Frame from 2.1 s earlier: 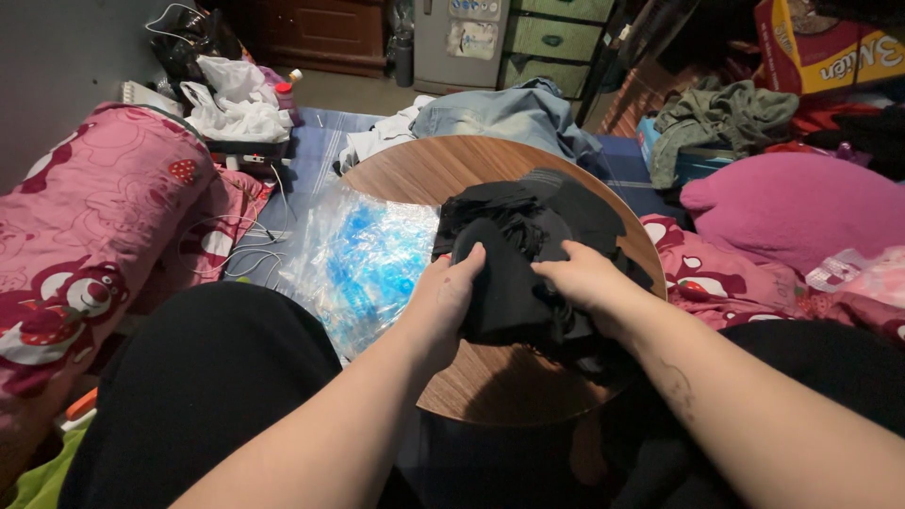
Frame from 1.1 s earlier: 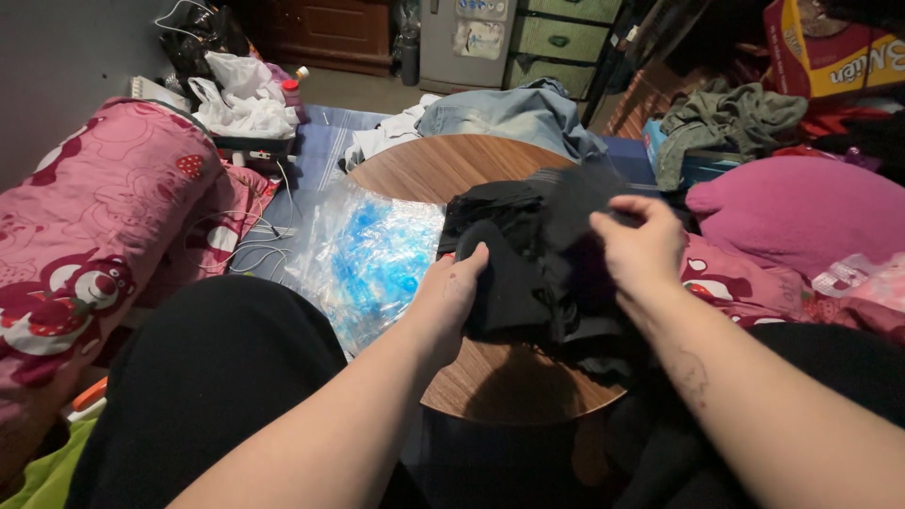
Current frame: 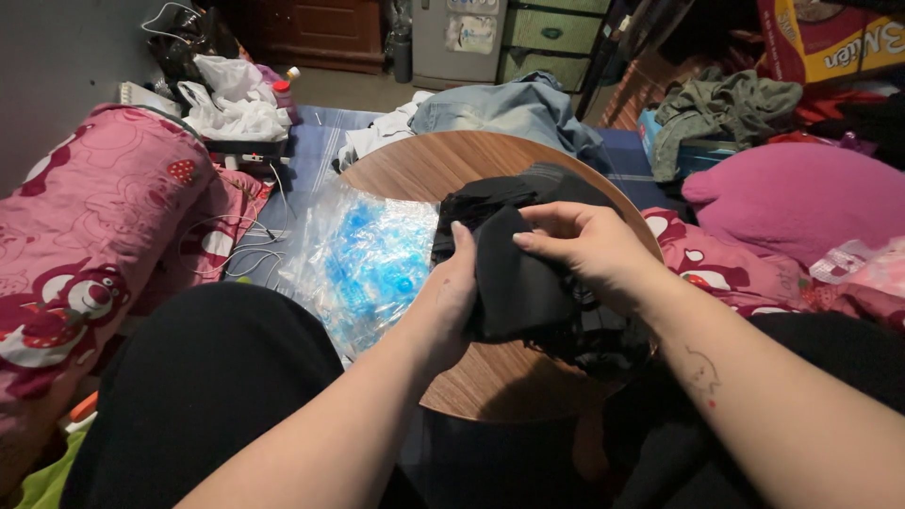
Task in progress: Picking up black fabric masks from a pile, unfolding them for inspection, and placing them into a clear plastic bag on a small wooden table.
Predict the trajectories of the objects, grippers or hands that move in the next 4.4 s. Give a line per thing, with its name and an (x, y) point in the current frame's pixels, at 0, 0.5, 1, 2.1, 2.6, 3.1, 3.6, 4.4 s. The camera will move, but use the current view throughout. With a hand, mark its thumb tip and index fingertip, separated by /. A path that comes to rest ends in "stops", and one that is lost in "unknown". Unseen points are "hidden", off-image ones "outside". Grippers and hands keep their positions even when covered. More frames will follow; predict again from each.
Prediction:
stack of black fabric masks: (512, 288) (513, 287) (511, 289) (505, 288) (520, 293) (511, 294) (512, 296) (514, 262)
clear plastic bag: hidden hidden hidden hidden hidden (376, 261) (377, 262) (438, 182)
left hand: (459, 212)/(513, 249) (464, 212)/(507, 257) (523, 247)/(502, 260) (509, 240)/(499, 267) (492, 232)/(492, 284) (366, 283)/(348, 282) (361, 288)/(334, 284) (437, 193)/(441, 203)
right hand: (512, 244)/(517, 210) (513, 252)/(520, 222) (518, 243)/(512, 229) (503, 353)/(508, 219) (512, 268)/(509, 271) (507, 273)/(511, 268) (509, 274)/(511, 270) (535, 209)/(529, 212)

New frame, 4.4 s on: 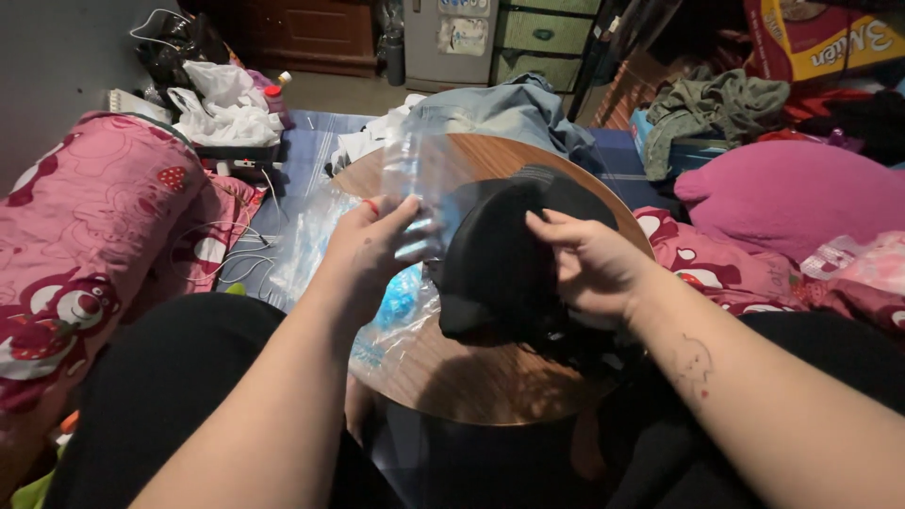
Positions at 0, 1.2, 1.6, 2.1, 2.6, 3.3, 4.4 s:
clear plastic bag: (424, 187) (494, 205) (492, 206) (488, 211) (483, 225) (503, 204) (489, 203)
left hand: (423, 199)/(428, 207) (465, 238)/(440, 201) (456, 225)/(446, 210) (379, 219)/(393, 229) (425, 210)/(410, 229) (475, 240)/(439, 209) (382, 225)/(372, 216)
right hand: (521, 212)/(516, 215) (517, 214)/(520, 227) (512, 218)/(517, 232) (504, 228)/(509, 237) (498, 247)/(504, 246) (513, 222)/(518, 226) (503, 229)/(504, 230)

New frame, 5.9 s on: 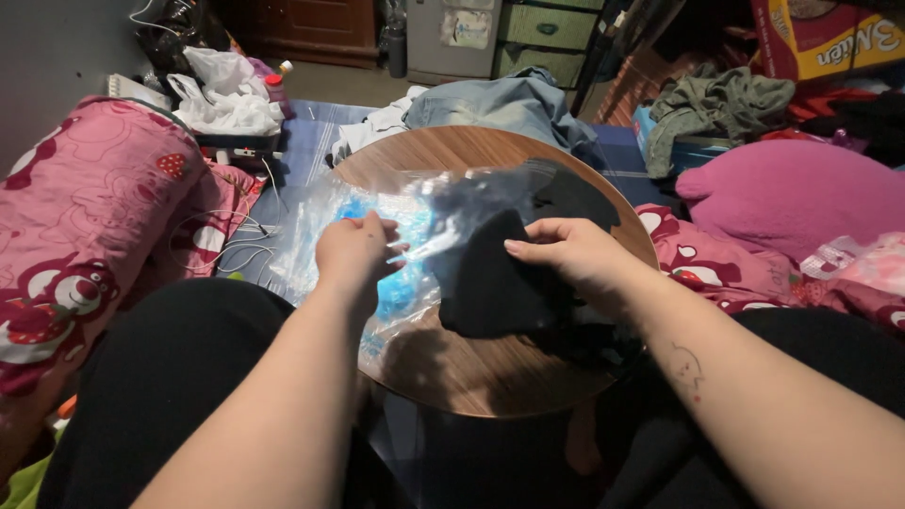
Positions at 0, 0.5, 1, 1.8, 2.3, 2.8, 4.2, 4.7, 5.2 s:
stack of black fabric masks: (501, 280) (492, 309) (507, 334) (508, 301) (504, 298) (512, 296) (513, 298) (521, 302) (529, 263)
clear plastic bag: (455, 221) (441, 218) (465, 232) (477, 242) (465, 222) (481, 223) (490, 281) (524, 279) (546, 260)
left hand: (371, 215)/(395, 230) (443, 223)/(434, 257) (479, 260)/(472, 287) (484, 260)/(468, 281) (482, 244)/(456, 263) (489, 255)/(471, 270) (498, 252)/(479, 267) (545, 253)/(520, 262) (469, 199)/(451, 220)
right hand: (505, 254)/(506, 250) (479, 297)/(470, 255) (498, 322)/(490, 278) (501, 262)/(513, 261) (488, 277)/(504, 251) (498, 251)/(515, 240) (508, 272)/(497, 258) (516, 269)/(499, 255) (534, 221)/(528, 226)

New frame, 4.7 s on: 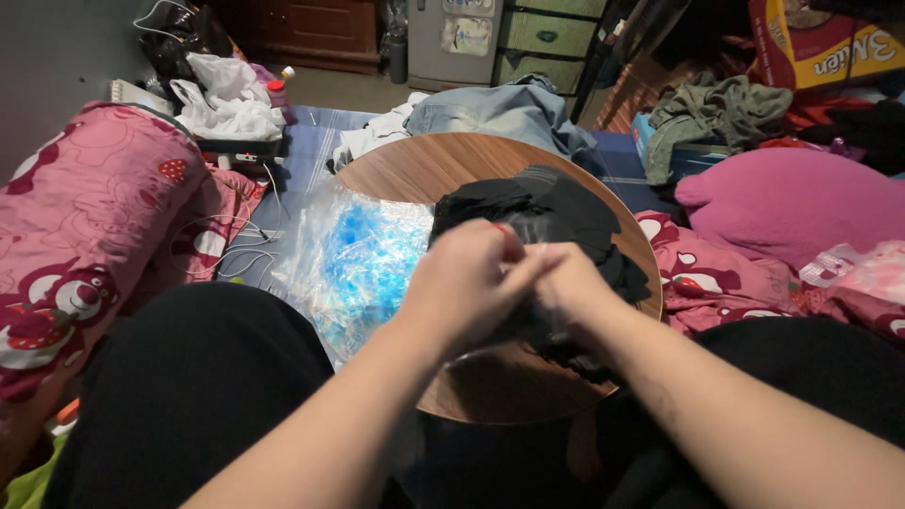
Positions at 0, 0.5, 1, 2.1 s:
stack of black fabric masks: (523, 308) (532, 270) (541, 278) (492, 238)
clear plastic bag: (526, 286) (549, 267) (550, 281) (492, 223)
left hand: (547, 261)/(523, 268) (472, 206)/(454, 226) (495, 247)/(483, 268) (462, 209)/(457, 215)
right hand: (518, 275)/(501, 261) (537, 228)/(530, 233) (590, 182)/(560, 200) (547, 239)/(532, 242)

